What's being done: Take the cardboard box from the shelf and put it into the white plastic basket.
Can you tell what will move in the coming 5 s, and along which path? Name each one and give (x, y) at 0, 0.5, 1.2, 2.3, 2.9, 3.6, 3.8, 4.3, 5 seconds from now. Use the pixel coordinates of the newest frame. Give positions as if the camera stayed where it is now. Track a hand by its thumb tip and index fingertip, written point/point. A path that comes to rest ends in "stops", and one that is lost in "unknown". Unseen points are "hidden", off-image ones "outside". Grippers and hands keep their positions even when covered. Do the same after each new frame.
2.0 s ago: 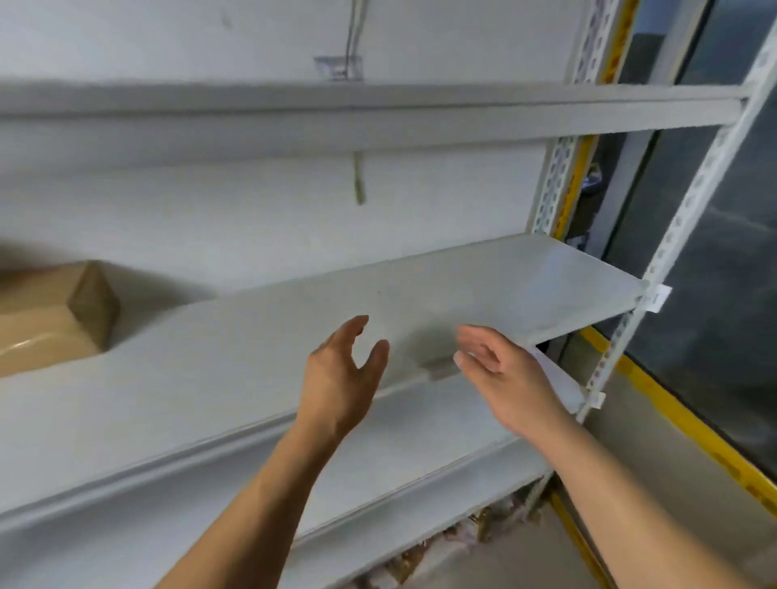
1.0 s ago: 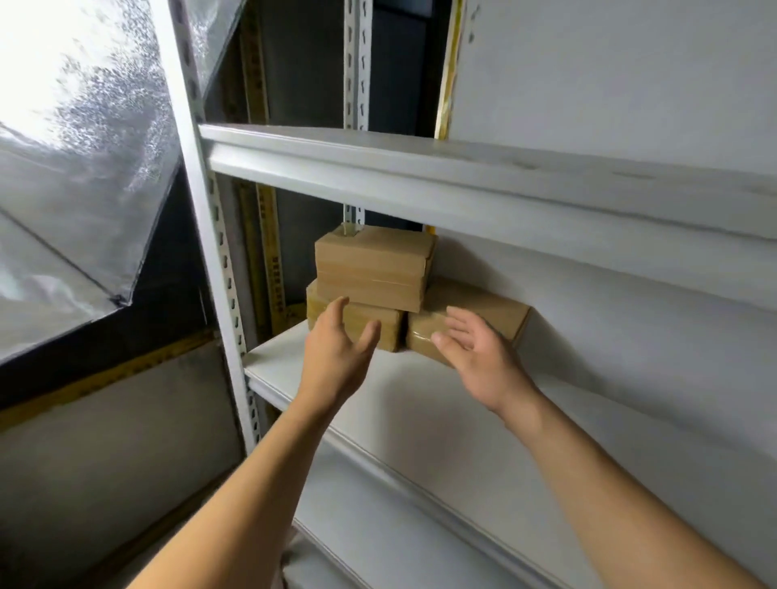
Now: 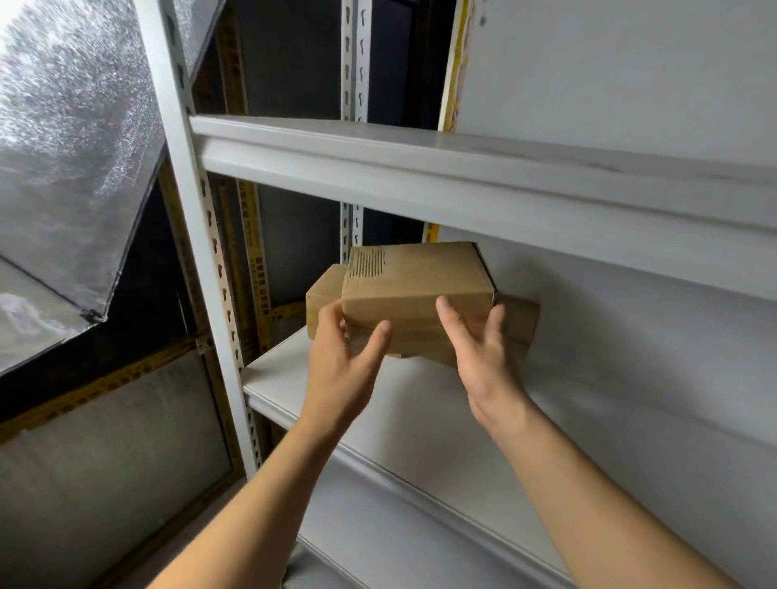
cardboard box with torn corrugated patch and A-2 label: (416, 295) (651, 459) outside hidden hidden hidden hidden hidden hidden
left hand: (390, 320)/(361, 298) (549, 409)/(485, 370) outside unknown
right hand: (442, 297)/(497, 296) (739, 438)/(721, 414) outside unknown

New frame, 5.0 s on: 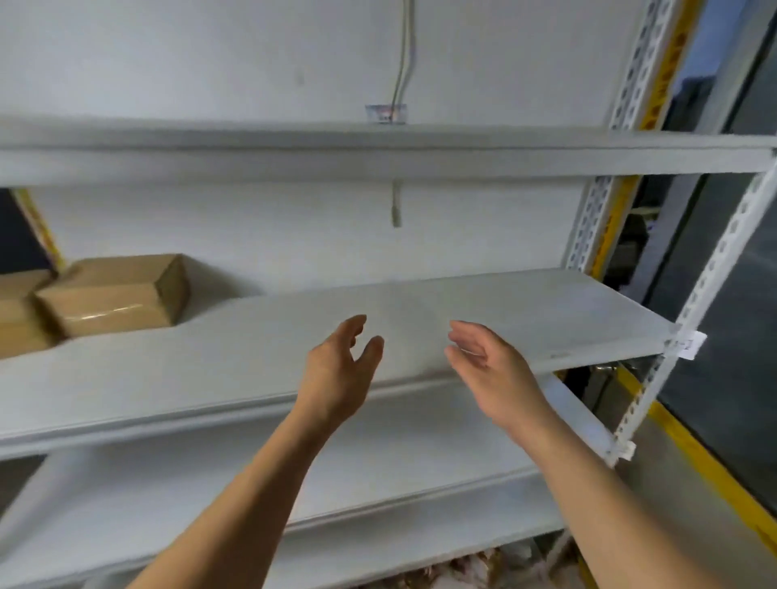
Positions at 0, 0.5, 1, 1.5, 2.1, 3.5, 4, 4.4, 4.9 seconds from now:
cardboard box with clear tape and dented edge: (118, 294) (118, 294) (118, 294) (110, 288) (127, 301) (445, 318) outside outside hidden
left hand: (378, 337)/(363, 314) (129, 345)/(104, 334) (93, 304)/(56, 308) (110, 295)/(84, 294) (89, 300)/(91, 296) (403, 338)/(412, 303) (707, 550)/(721, 501) outside unknown
right hand: (449, 352)/(449, 327) (214, 328)/(215, 309) (151, 287)/(168, 277) (139, 264)/(179, 260) (140, 285)/(171, 285) (456, 363)/(487, 341) outside outside unknown

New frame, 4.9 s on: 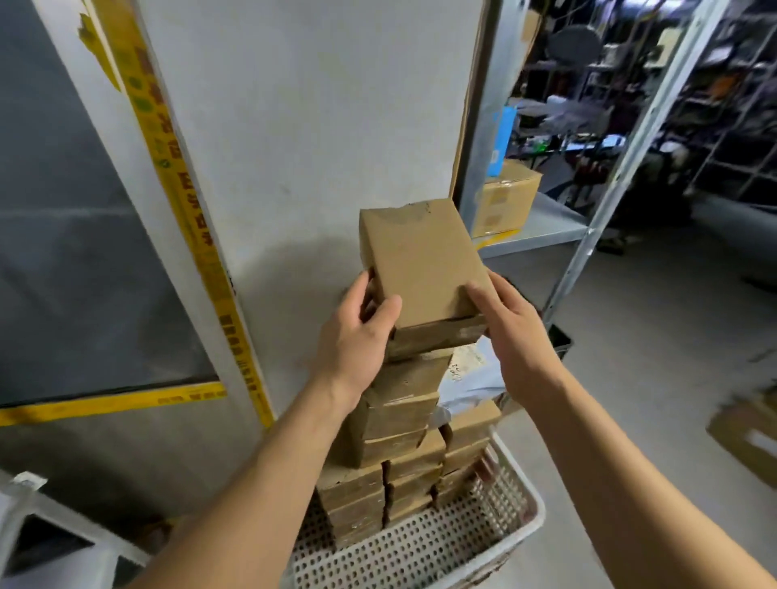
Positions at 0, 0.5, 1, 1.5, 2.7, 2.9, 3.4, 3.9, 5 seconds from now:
cardboard box with clear tape and dented edge: (425, 274) (532, 284) (479, 330) (479, 326) hidden hidden hidden hidden hidden
left hand: (402, 292)/(393, 265) (508, 308)/(484, 291) (451, 355)/(433, 345) (469, 346)/(435, 340) outside unknown
right hand: (471, 281)/(466, 267) (561, 301)/(553, 287) (499, 343)/(494, 332) (500, 335)/(500, 328) outside unknown

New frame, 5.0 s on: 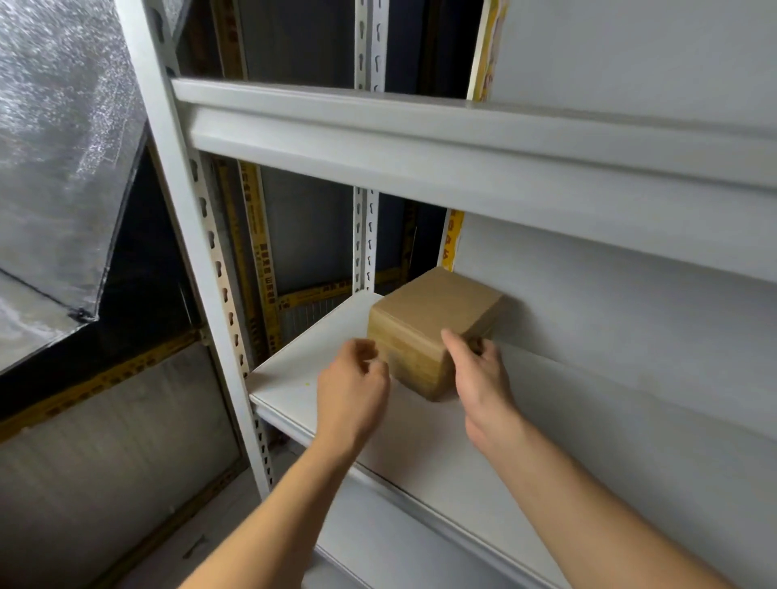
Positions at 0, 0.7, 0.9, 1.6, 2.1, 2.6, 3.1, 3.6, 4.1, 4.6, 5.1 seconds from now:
cardboard box with yellowish tape and slanted shipping label: (435, 329) (440, 314) (464, 322) hidden hidden hidden hidden hidden hidden hidden hidden
left hand: (375, 360)/(373, 339) (406, 327)/(402, 298) (428, 359)/(422, 311) outside unknown
right hand: (444, 331)/(463, 333) (461, 351)/(471, 325) (486, 380)/(505, 339) outside unknown

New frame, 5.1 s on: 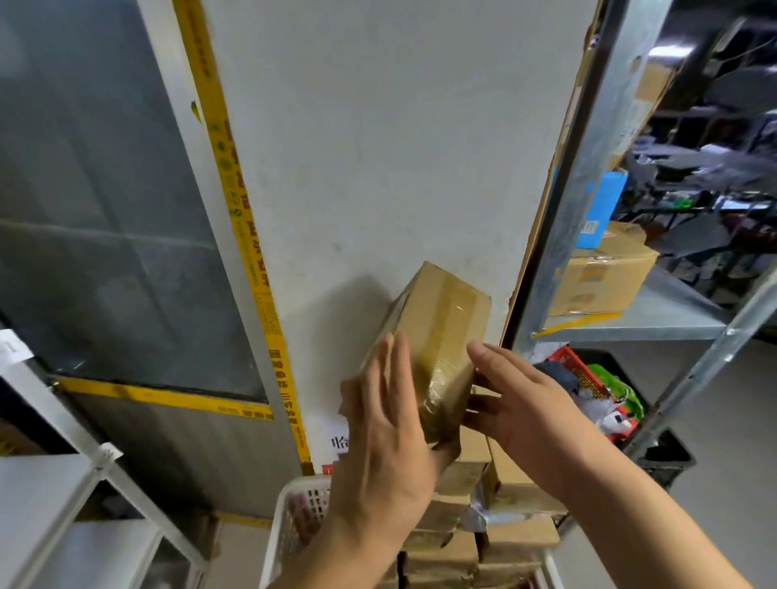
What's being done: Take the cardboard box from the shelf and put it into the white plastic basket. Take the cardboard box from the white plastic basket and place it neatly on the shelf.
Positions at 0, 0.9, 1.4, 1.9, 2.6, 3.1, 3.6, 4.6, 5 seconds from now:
cardboard box with yellowish tape and slanted shipping label: (431, 346) (426, 348) (412, 347) (310, 366) outside outside outside outside outside
left hand: (459, 440)/(397, 340) (398, 362)/(391, 332) (369, 367)/(363, 331) (263, 402)/(257, 357) outside outside outside outside outside
right hand: (471, 353)/(452, 349) (473, 344)/(453, 351) (457, 364)/(447, 339) (361, 382)/(350, 352) outside outside outside outside outside

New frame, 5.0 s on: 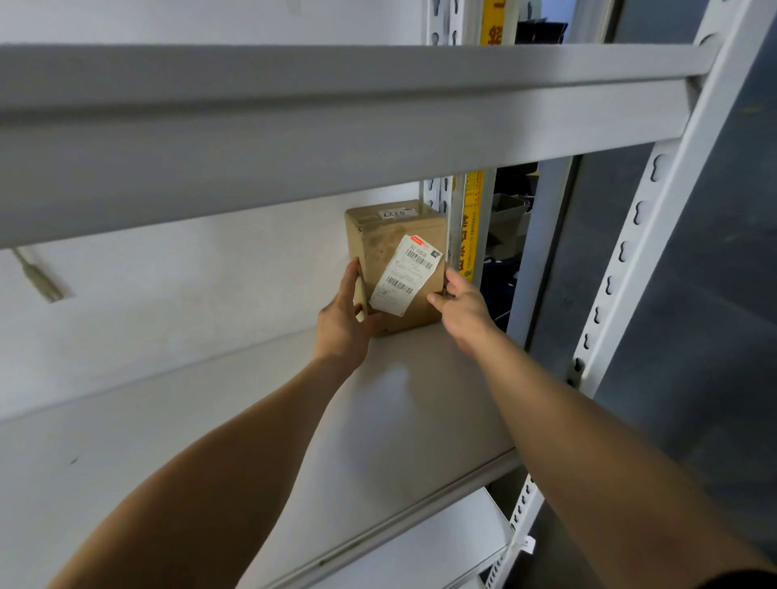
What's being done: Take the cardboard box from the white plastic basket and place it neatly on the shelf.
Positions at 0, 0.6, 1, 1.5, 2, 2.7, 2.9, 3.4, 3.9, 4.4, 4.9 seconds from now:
left hand: (380, 317)/(357, 260) (374, 306)/(356, 264) (357, 331)/(359, 327) (310, 428)/(324, 397) outside unknown
right hand: (433, 303)/(439, 264) (428, 301)/(433, 269) (432, 331)/(434, 300) (409, 487)/(422, 437) unknown

